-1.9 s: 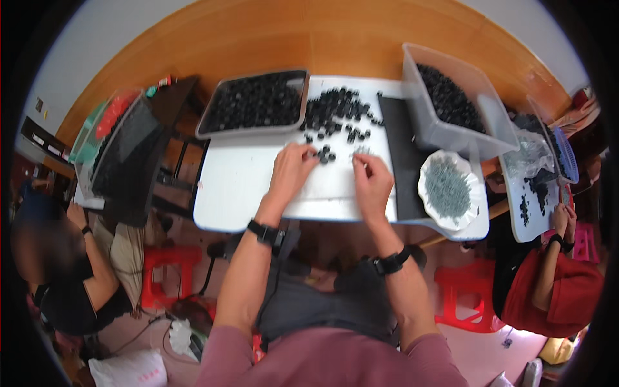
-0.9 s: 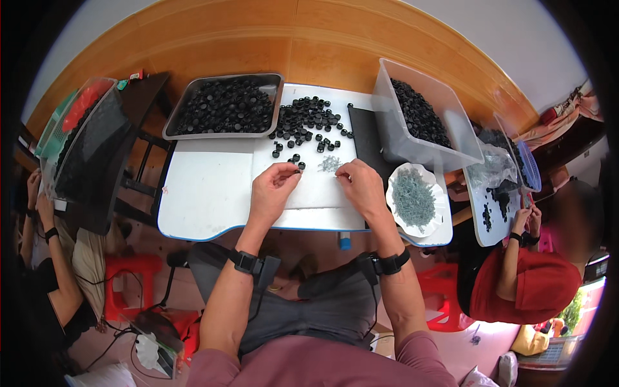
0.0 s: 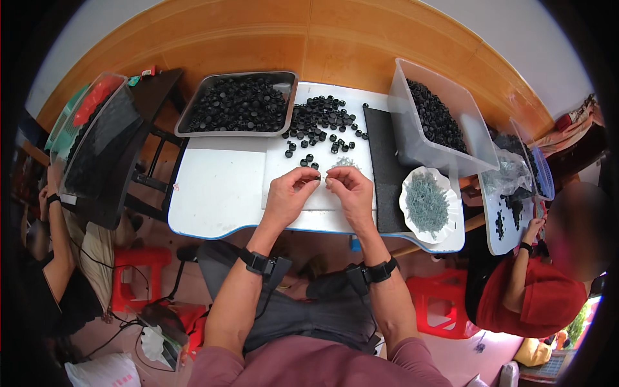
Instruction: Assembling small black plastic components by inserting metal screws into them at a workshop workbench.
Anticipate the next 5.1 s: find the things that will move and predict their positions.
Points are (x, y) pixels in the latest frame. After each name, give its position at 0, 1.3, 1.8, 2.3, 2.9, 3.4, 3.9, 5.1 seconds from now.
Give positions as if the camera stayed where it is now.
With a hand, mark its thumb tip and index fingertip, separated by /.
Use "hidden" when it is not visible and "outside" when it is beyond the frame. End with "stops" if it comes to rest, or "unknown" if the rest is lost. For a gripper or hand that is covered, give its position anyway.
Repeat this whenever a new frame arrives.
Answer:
small metal screw: (326, 178) (322, 180) (318, 182) (320, 180) (310, 177) hidden hidden hidden
left hand: (316, 183)/(317, 175) (314, 185)/(316, 176) (315, 185)/(315, 174) (316, 184)/(315, 175) (315, 183)/(314, 175) (305, 176)/(299, 167) (302, 179)/(298, 170) (303, 184)/(306, 173)

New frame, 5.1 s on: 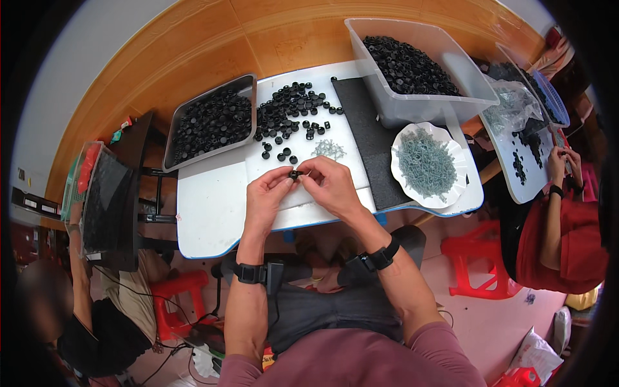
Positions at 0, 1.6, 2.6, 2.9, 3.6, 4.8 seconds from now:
left hand: (290, 180)/(292, 168) (294, 178)/(295, 168) (299, 180)/(295, 170) (299, 180)/(295, 171) (245, 127)/(235, 106) (301, 169)/(299, 160)
right hand: (303, 177)/(302, 169) (305, 177)/(299, 173) (315, 169)/(307, 165) (315, 165)/(307, 162) (325, 159)/(318, 155) (329, 153)/(326, 149)

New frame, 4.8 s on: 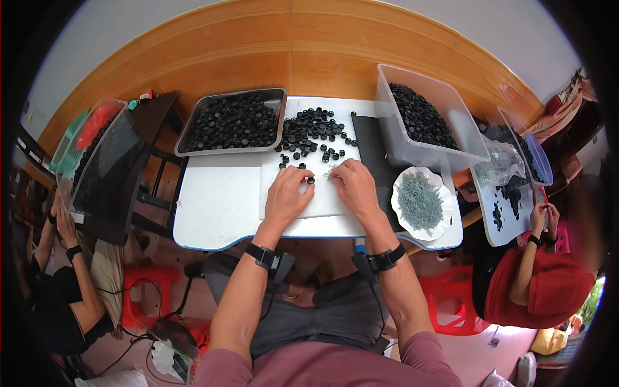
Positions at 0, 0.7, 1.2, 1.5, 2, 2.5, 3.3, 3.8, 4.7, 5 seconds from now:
small black plastic cap: hidden hidden hidden hidden hidden hidden hidden hidden (315, 159) (311, 181)
left hand: (310, 186)/(310, 177) (314, 187)/(312, 182) (317, 190)/(315, 186) (315, 189)/(313, 185) (316, 192)/(315, 186) (313, 189)/(311, 179) (305, 146)/(311, 134) (299, 144)/(301, 138) (315, 165)/(315, 158) (309, 183)/(312, 176)
right hand: (337, 178)/(335, 174) (328, 187)/(329, 183) (333, 185)/(333, 180) (327, 187)/(327, 183) (328, 189)/(329, 185) (329, 186)/(331, 182) (342, 179)/(344, 177) unknown

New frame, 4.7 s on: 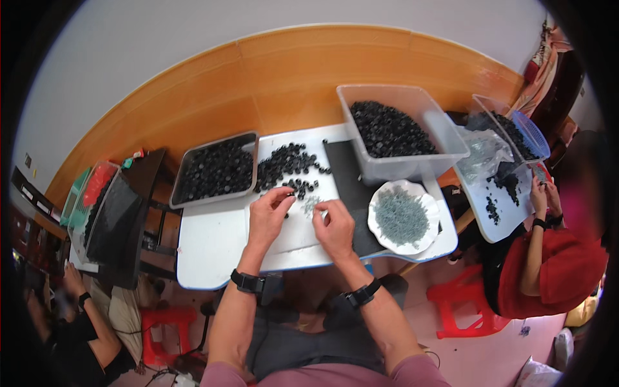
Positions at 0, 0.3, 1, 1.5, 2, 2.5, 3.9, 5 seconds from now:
small black plastic cap: (291, 194) (292, 216) (295, 221) (296, 223) (298, 224) (297, 221) (304, 220) (302, 220)
left hand: (292, 200)/(292, 193) (289, 218)/(292, 210) (297, 225)/(294, 218) (300, 226)/(296, 217) (298, 228)/(298, 219) (298, 226)/(296, 217) stops
right hand: (317, 211)/(319, 208) (312, 215)/(313, 211) (309, 221)/(310, 217) (305, 225)/(306, 221) (304, 225)/(304, 222) (305, 224)/(302, 218) stops

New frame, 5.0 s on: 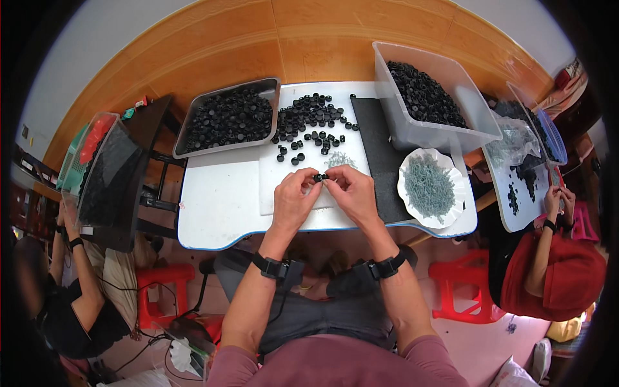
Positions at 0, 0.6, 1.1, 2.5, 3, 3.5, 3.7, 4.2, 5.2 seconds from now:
left hand: (319, 184)/(315, 172) (320, 185)/(317, 173) (321, 186)/(318, 174) (322, 186)/(318, 174) (321, 187)/(319, 175) (320, 189)/(318, 176) (320, 189)/(318, 177) (318, 187)/(317, 178) (296, 165)/(293, 158)
right hand: (327, 181)/(328, 173) (326, 183)/(327, 175) (328, 178)/(327, 175) (328, 181)/(325, 177) (326, 183)/(323, 179) (327, 186)/(322, 181) (328, 186)/(320, 183) (337, 176)/(329, 169) (344, 171)/(340, 162)

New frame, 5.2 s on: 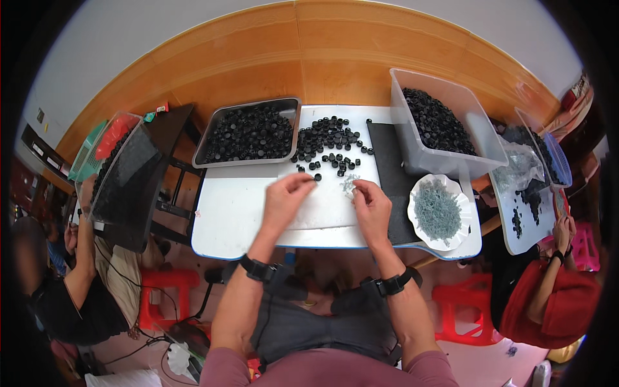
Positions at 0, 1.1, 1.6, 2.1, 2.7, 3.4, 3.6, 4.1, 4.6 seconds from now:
small black plastic cap: hidden (313, 173) (324, 188) (323, 189) (333, 204) (329, 196) stops
small metal screw: hidden hidden hidden hidden hidden (347, 188) (338, 194) (334, 197) hidden
left hand: (311, 183)/(309, 177) (314, 178)/(311, 171) (323, 194)/(320, 186) (322, 195)/(318, 187) (331, 208)/(331, 199) (331, 203)/(331, 192) stops
right hand: (358, 191)/(354, 183) (352, 192)/(349, 186) (337, 203)/(335, 190) (336, 203)/(332, 189) (370, 187)/(370, 182) (350, 193)/(351, 187) (342, 194)/(339, 187) (337, 194)/(336, 191) (336, 197)/(336, 194)

